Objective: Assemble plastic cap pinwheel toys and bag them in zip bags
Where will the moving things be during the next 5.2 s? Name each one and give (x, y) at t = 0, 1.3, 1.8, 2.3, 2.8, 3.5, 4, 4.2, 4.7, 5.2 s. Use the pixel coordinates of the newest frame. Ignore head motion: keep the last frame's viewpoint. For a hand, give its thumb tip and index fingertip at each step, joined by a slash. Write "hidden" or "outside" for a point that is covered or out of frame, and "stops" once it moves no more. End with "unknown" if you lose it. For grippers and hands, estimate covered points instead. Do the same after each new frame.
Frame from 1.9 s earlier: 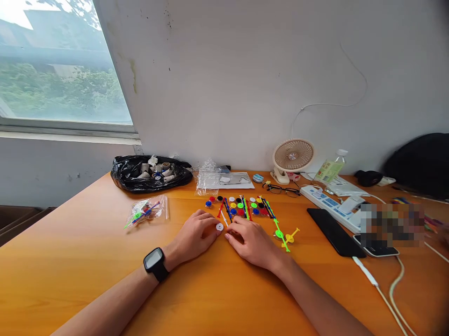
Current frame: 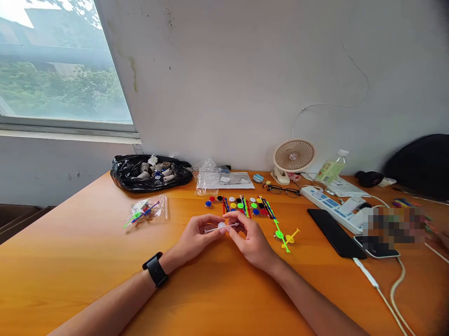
white plastic cap: (222, 227) (223, 228) (216, 221) (217, 224) (207, 211) (223, 232) (248, 235) (257, 236) (280, 239) (280, 239)
white plastic stick: (218, 229) (221, 233) (219, 226) (219, 225) (208, 212) (226, 232) (280, 240) (281, 240) stops
red plastic cap: (212, 199) (212, 199) (212, 199) (212, 199) (212, 199) (212, 199) (212, 199) (212, 198) (214, 205) (217, 214)
red plastic stick: (224, 208) (224, 208) (224, 208) (224, 208) (224, 208) (224, 208) (224, 208) (224, 208) (224, 208) (221, 226)
left hand: (227, 230)/(228, 224) (224, 227)/(225, 226) (218, 220)/(216, 218) (219, 221)/(214, 220) (209, 208)/(208, 212) (224, 225)/(223, 235) (214, 222)/(217, 201) (215, 223)/(215, 200) (217, 223)/(218, 197) (212, 226)/(225, 208)
right hand: (226, 226)/(222, 220) (232, 225)/(226, 222) (234, 228)/(236, 243) (229, 230)/(228, 232) (231, 227)/(231, 230) (224, 234)/(224, 235) (276, 236)/(275, 238) (262, 224)/(258, 221) (223, 238)/(217, 223) (225, 238)/(218, 232)

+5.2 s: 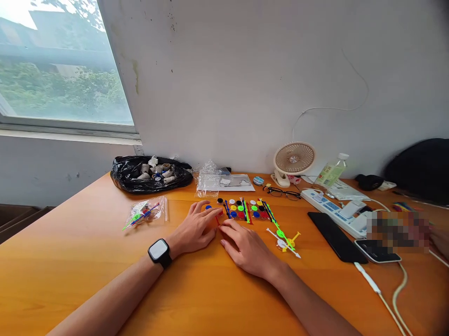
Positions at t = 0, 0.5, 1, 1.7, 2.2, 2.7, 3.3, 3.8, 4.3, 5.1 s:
red plastic cap: (218, 217) (223, 226) (224, 226) (226, 229) (225, 224) (226, 227) (224, 226) (227, 228) (224, 222) (224, 222)
red plastic stick: (222, 229) (222, 235) (216, 249) (236, 217) (228, 220) (228, 225) (221, 228) (226, 231) (227, 225) (226, 225)
left hand: (213, 229)/(226, 210) (220, 226)/(228, 223) (221, 225)/(229, 225) (232, 235)/(228, 227) (231, 231)/(230, 224) (231, 230)/(232, 226) (227, 227)/(225, 226) (229, 229)/(230, 225) (224, 222)/(223, 220) (224, 221)/(223, 219)
right hand: (225, 241)/(218, 235) (225, 244)/(217, 242) (223, 250)/(221, 254) (236, 215)/(234, 217) (235, 218)/(232, 220) (230, 228)/(230, 228) (232, 225)/(231, 230) (233, 222)/(230, 224) (239, 223)/(231, 204) (240, 216)/(237, 232)

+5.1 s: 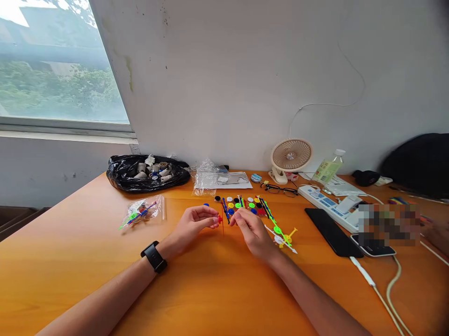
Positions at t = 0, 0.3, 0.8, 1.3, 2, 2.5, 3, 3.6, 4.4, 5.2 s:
red plastic cap: (220, 219) (221, 221) (218, 217) (219, 219) (220, 223) (220, 222) (222, 226) hidden hidden (291, 241)
red plastic stick: (222, 223) (223, 222) (220, 218) (222, 223) (223, 225) (222, 224) (224, 227) (234, 227) (284, 232) (287, 236)
blue plastic cap: (206, 205) (206, 205) (206, 205) (206, 205) (206, 205) (206, 205) (206, 205) (211, 214) (218, 225) (218, 224)
blue plastic stick: (226, 212) (226, 212) (226, 212) (226, 212) (226, 212) (226, 212) (226, 212) (226, 212) (226, 212) (215, 206)
black plastic stick: (226, 204) (226, 204) (226, 204) (226, 204) (226, 204) (226, 204) (226, 204) (226, 204) (226, 204) (217, 208)
green pinwheel toy: (277, 230) (277, 230) (277, 230) (277, 230) (277, 230) (277, 230) (277, 230) (277, 230) (295, 240) (297, 237)
left hand: (220, 219)/(219, 217) (221, 222)/(220, 218) (217, 218)/(218, 211) (218, 221)/(220, 214) (221, 220)/(218, 220) (220, 221)/(218, 220) (222, 224)/(220, 221) (212, 216)/(214, 213) (214, 225)/(222, 221) (223, 237)/(229, 219)
right hand: (236, 214)/(234, 230) (230, 218)/(229, 222) (234, 220)/(228, 217) (228, 229)/(219, 223) (236, 220)/(241, 237) (231, 220)/(229, 222) (227, 225)/(226, 227) (240, 231)/(245, 239) (286, 234)/(283, 232) (227, 235)/(220, 226)

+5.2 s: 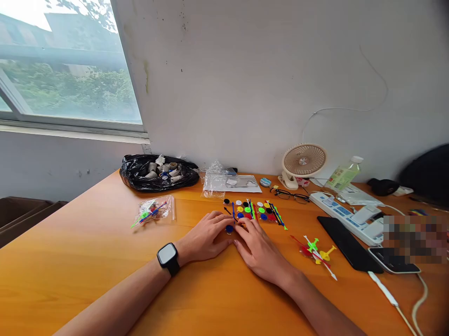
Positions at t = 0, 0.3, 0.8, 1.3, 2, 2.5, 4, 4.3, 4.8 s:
blue plastic cap: (229, 229) (228, 230) (228, 229) (228, 227) (226, 227) (226, 228) (232, 231) (239, 233) (230, 227)
blue plastic stick: (234, 213) (233, 220) (234, 225) (234, 223) (245, 234) (242, 226) (251, 216) (253, 216) (249, 219)
black plastic stick: (228, 212) (237, 221) (229, 217) (225, 215) (223, 210) stops
left hand: (233, 243)/(240, 224) (231, 240)/(234, 217) (230, 232)/(227, 212) (228, 227)/(224, 220) (231, 238)/(228, 221) (229, 235)/(233, 228) (233, 241)/(241, 227) (239, 251)/(247, 228) (236, 234)/(232, 229)
right hand: (237, 241)/(229, 231) (237, 245)/(231, 235) (239, 240)/(236, 241) (239, 241)/(232, 229) (243, 236)/(239, 235) (251, 228)/(244, 229) (248, 221)/(249, 211) (250, 222)/(248, 215) (250, 222)/(247, 218)

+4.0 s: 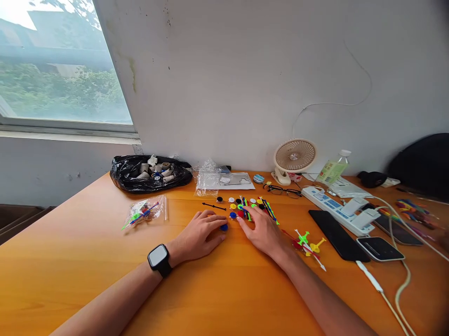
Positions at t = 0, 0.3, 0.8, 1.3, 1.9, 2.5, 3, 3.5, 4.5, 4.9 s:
blue plastic cap: (224, 227) (230, 229) (221, 224) (224, 228) (225, 227) (230, 236) (228, 230) (224, 225) (220, 217) (219, 218)
blue plastic stick: (242, 212) (243, 211) (237, 214) (219, 229) (218, 230) (228, 241) (228, 233) (226, 227) (220, 216) (220, 218)
left hand: (225, 237)/(232, 223) (230, 246)/(239, 224) (227, 230)/(223, 225) (231, 234)/(232, 227) (226, 232)/(231, 226) (231, 235)/(233, 232) (229, 233)/(229, 225) (224, 224)/(223, 220) (219, 215)/(220, 212) (220, 219)/(221, 213)
right hand: (240, 217)/(241, 207) (242, 218)/(240, 211) (240, 218)/(237, 213) (231, 230)/(224, 224) (235, 229)/(227, 225) (238, 226)/(231, 222) (236, 225)/(233, 212) (238, 224)/(238, 237) (237, 221)/(235, 227) (230, 229)/(225, 219)

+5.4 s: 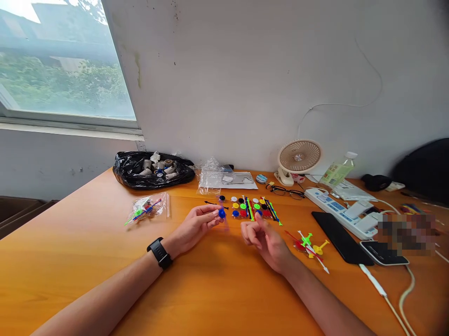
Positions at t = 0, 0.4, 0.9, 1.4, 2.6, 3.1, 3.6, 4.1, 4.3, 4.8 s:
blue plastic cap: (222, 214) (227, 222) (230, 233) hidden (300, 268) stops
blue plastic stick: (224, 217) (229, 225) (231, 233) (313, 286) (306, 262) stops
left hand: (220, 214)/(221, 210) (227, 220)/(229, 218) (229, 230)/(232, 227) (219, 225)/(224, 211) (208, 211)/(217, 211) (209, 211)/(215, 212) (208, 214)/(216, 212) (207, 216)/(216, 217) (208, 214)/(215, 212) (204, 214)/(212, 214)
right hand: (257, 212)/(263, 249) (238, 224)/(238, 216) (238, 237)/(238, 242) (291, 245)/(275, 238) (233, 247)/(227, 244) stops

